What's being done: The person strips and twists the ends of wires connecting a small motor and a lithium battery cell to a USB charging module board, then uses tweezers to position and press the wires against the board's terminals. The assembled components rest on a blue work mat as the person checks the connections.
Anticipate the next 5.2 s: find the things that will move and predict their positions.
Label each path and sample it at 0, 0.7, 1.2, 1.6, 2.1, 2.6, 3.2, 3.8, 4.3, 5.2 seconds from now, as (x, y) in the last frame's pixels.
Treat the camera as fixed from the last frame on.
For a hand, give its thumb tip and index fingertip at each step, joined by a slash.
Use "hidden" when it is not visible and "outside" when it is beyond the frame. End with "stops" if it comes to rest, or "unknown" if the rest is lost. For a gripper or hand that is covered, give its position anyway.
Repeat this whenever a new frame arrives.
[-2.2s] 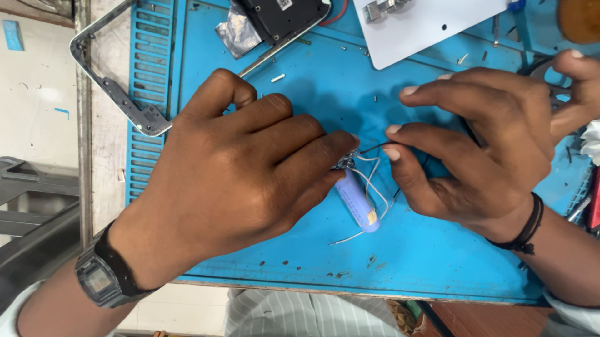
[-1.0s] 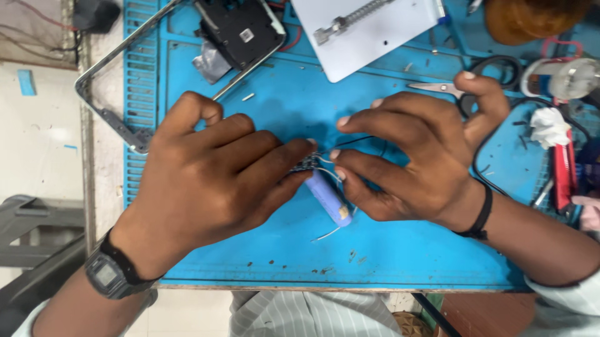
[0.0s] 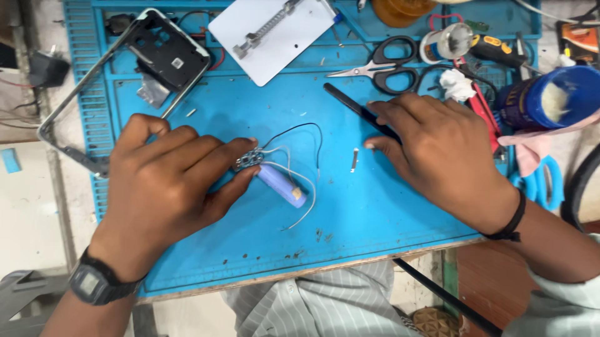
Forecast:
small USB charging board with wires: (248, 159) (262, 155) (269, 153) (269, 153) (271, 153) (271, 154) (271, 154) (272, 154) (272, 155) (274, 159)
black tweezers: (380, 124) (425, 166) (388, 134) (373, 159) (370, 166) (372, 169) (365, 175) (363, 177) (361, 179) (355, 197)
left hand: (251, 165)/(248, 147) (265, 165)/(260, 141) (271, 166)/(265, 140) (272, 165)/(267, 140) (273, 164)/(267, 142) (274, 164)/(268, 142) (274, 163)/(269, 143) stops
right hand: (372, 146)/(376, 112) (395, 167)/(413, 145) (354, 163)/(367, 135) (343, 163)/(360, 143) (336, 169)/(358, 149) (335, 168)/(346, 150) (328, 172)/(338, 160) (325, 171)/(333, 160) (323, 173)/(330, 162) (330, 181)/(325, 176)

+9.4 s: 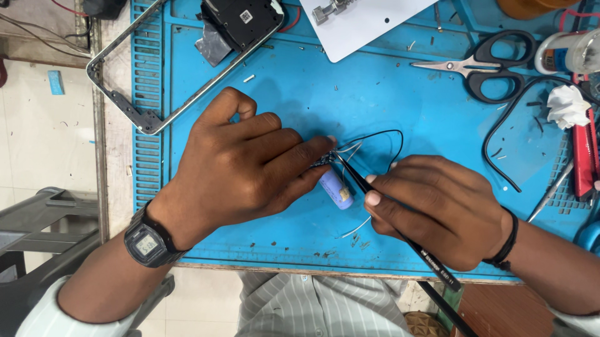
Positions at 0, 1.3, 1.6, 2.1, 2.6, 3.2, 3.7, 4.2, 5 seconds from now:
small USB charging board with wires: (324, 159) (313, 145) (314, 145) (314, 147) (315, 150) stops
black tweezers: (399, 227) (459, 128) (478, 134) (460, 222) (412, 218) (414, 216) (427, 200) stops
left hand: (321, 167)/(326, 146) (315, 151)/(315, 131) (316, 154)/(313, 131) (315, 152)/(314, 132) (315, 155)/(312, 136) (315, 155)/(314, 136) stops
right hand: (368, 217)/(371, 193) (438, 122)/(455, 111) (461, 123)/(479, 118) (418, 199)/(444, 191) (384, 209)/(394, 193) (384, 208)/(391, 191) (395, 192)/(405, 170) stops

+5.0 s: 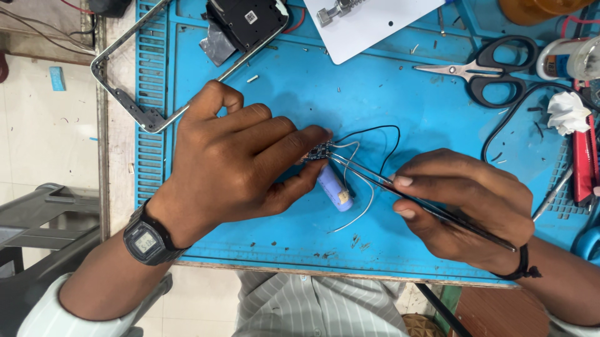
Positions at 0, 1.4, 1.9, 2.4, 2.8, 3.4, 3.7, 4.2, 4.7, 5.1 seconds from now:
small USB charging board with wires: (318, 152) (317, 150) (316, 151) (316, 150) (314, 146) (317, 147) (316, 147) (319, 152) (317, 148) (305, 143)
black tweezers: (425, 203) (442, 169) (436, 175) (432, 159) (436, 173) (427, 191) (421, 200) (407, 223) (431, 204) (502, 216)
left hand: (320, 157)/(319, 136) (320, 156)/(321, 133) (320, 158)/(320, 135) (320, 155)/(321, 134) (316, 155)/(315, 132) (322, 155)/(318, 132) (322, 156)/(315, 134) (323, 160)/(319, 136) (317, 154)/(320, 133) (303, 148)/(308, 130)
right hand: (394, 197)/(405, 175) (426, 170)/(418, 159) (413, 178)/(410, 157) (422, 161)/(410, 149) (416, 175)/(413, 155) (398, 188)/(404, 165) (390, 196)/(400, 172) (382, 217)/(382, 201) (403, 202)/(413, 178) (499, 223)/(482, 191)

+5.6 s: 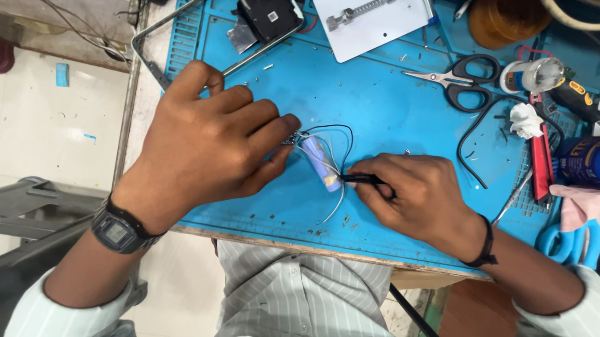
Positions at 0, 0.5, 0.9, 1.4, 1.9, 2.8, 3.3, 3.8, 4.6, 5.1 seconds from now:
small USB charging board with wires: (293, 139) (266, 169) (265, 182) (268, 179) (268, 186) (270, 192) stops
black tweezers: (367, 180) (352, 195) (362, 176) (366, 207) (380, 243) (406, 116) (415, 134) hidden hidden hidden
left hand: (283, 147)/(285, 122) (269, 178)/(259, 159) (272, 202)/(255, 175) (269, 197)/(261, 180) (269, 195)/(260, 181) (314, 309)/(313, 304) outside outside (303, 192)/(304, 169) (300, 164)/(297, 138)
right hand: (363, 182)/(356, 171) (331, 197)/(340, 177) (341, 180)/(353, 150) (344, 207)/(362, 177) (376, 208)/(365, 209) (402, 126)/(412, 109) (424, 129)/(412, 118) (427, 131)/(417, 118) (420, 128)/(412, 111) (413, 124)/(415, 109)

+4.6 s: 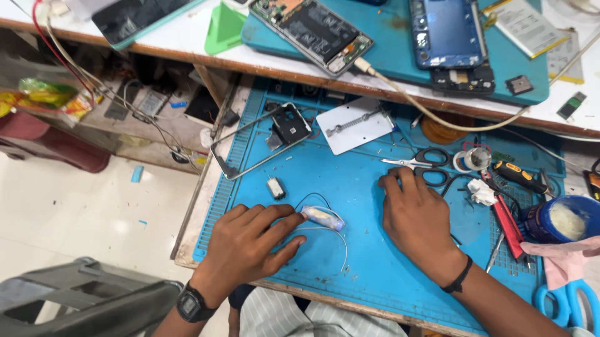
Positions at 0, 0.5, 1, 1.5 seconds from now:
left hand: (300, 237)/(299, 218) (299, 217)/(296, 198) (274, 218)/(259, 183) (255, 230)/(239, 196)
right hand: (391, 197)/(382, 185) (388, 195)/(386, 184) (385, 199)/(385, 186) (381, 214)/(383, 198)

